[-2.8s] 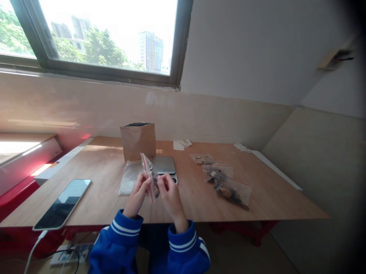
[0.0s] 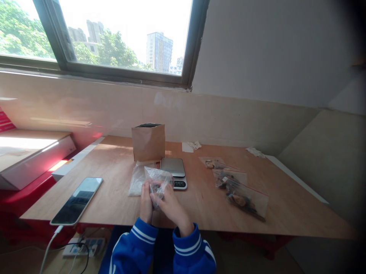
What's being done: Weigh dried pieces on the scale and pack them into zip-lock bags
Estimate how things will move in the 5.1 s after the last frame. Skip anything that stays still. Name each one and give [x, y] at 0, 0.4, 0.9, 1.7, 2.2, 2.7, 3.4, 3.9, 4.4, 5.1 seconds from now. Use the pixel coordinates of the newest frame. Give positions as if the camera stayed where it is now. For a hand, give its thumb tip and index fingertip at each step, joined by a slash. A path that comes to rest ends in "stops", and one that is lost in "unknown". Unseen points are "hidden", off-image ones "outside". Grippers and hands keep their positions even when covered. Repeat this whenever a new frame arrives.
clear zip-lock bag with red seal: [158, 185] [157, 184] [152, 176] [151, 168] [151, 168] [151, 170] [147, 171] [152, 159] [155, 161] [160, 162]
handful of brown dried pieces: hidden hidden [176, 175] [170, 132] [152, 127] hidden hidden hidden hidden hidden
left hand: [148, 182]/[153, 182] [145, 182]/[155, 179] [141, 175]/[149, 170] [147, 168]/[152, 164] [146, 167]/[150, 164] [145, 168]/[149, 165] [143, 164]/[147, 160] [146, 168]/[152, 161] [152, 168]/[151, 165] [153, 167]/[154, 163]
right hand: [153, 195]/[152, 183] [157, 190]/[154, 182] [177, 176]/[177, 172] [169, 131]/[169, 131] [152, 129]/[149, 126] [144, 138]/[152, 141] [150, 152]/[146, 156] [150, 168]/[149, 166] [152, 173]/[149, 161] [155, 162]/[155, 162]

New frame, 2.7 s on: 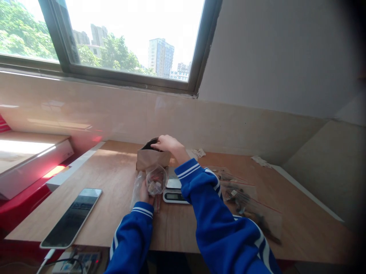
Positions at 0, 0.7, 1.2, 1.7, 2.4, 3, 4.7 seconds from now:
clear zip-lock bag with red seal: [156, 180] [151, 182] [157, 170] [160, 172] [166, 172] [161, 170] [160, 175]
brown paper pouch: [153, 158] [153, 148] [153, 148] [153, 148] [153, 148] [153, 148] [153, 154]
left hand: [149, 179]/[153, 175] [147, 174]/[151, 170] [151, 179]/[157, 170] [157, 179]/[155, 175] [158, 178]/[159, 173] [152, 176]/[155, 171] [150, 177]/[154, 173]
right hand: [150, 147]/[157, 150] [158, 164]/[152, 168] [157, 181]/[155, 178] [158, 186]/[154, 172] [161, 173]/[161, 173] [163, 170]/[164, 169] [165, 142]/[164, 143]

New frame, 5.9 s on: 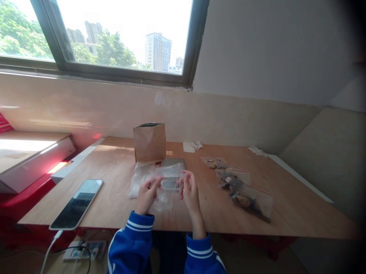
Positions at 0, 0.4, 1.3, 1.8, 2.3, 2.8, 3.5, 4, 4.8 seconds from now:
clear zip-lock bag with red seal: [167, 188] [161, 174] [146, 180] stops
clear zip-lock bag with dark dried pieces: [252, 202] [252, 202] [252, 202] [253, 203] [214, 182] [172, 197] [167, 191] [170, 193] [170, 183]
left hand: [161, 178]/[163, 179] [153, 177]/[157, 176] [140, 185]/[140, 178] [136, 186]/[132, 175] [152, 184]/[152, 174] [169, 187]/[164, 195] [168, 182]/[167, 190] [168, 182]/[166, 193] [159, 179]/[172, 179]
right hand: [187, 175]/[182, 173] [169, 181]/[168, 188] [216, 183]/[212, 180] [233, 200]/[239, 191] [229, 179]/[226, 175] [191, 175]/[191, 174] [167, 185]/[168, 196] [175, 186]/[181, 195] [188, 177]/[185, 186]

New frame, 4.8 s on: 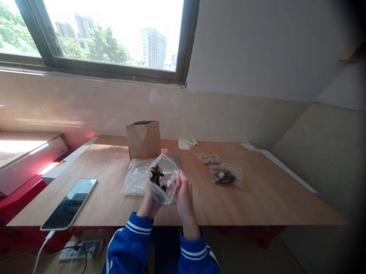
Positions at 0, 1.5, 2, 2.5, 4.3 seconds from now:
clear zip-lock bag with dark dried pieces: [164, 180] [159, 183] [156, 182] [159, 185] [142, 166]
left hand: [153, 176]/[166, 176] [153, 178]/[155, 175] [151, 176]/[157, 176] [154, 179]/[152, 186] [136, 164]/[142, 163]
right hand: [181, 174]/[178, 182] [160, 184]/[160, 176] [156, 189]/[158, 175] [155, 190]/[160, 177] [178, 179]/[179, 176]

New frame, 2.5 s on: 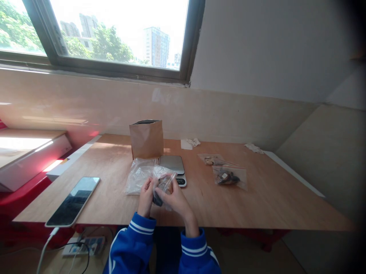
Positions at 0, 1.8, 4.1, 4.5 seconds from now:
clear zip-lock bag with dark dried pieces: [162, 185] [145, 166] [141, 166] [142, 168]
handful of dark and orange dried pieces: hidden [182, 180] [201, 181] [164, 120]
left hand: [157, 179]/[155, 185] [139, 164]/[145, 162] [139, 167]/[143, 165] [140, 168]/[142, 166]
right hand: [158, 190]/[162, 177] [181, 179]/[182, 176] [208, 174]/[202, 173] [168, 114]/[162, 115]

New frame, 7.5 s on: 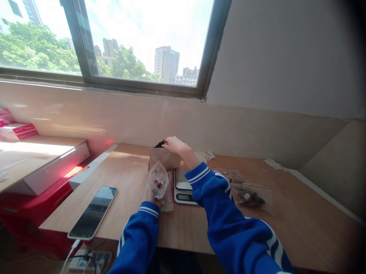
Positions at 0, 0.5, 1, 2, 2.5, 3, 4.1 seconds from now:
clear zip-lock bag with dark dried pieces: hidden hidden [162, 182] [171, 174] [178, 179] [180, 187] [178, 180]
right hand: [162, 147]/[164, 149] [163, 146]/[164, 143] [168, 158]/[165, 158] [175, 181]/[170, 179] [184, 187]/[177, 186] [175, 193]/[179, 178] [177, 190]/[182, 187]

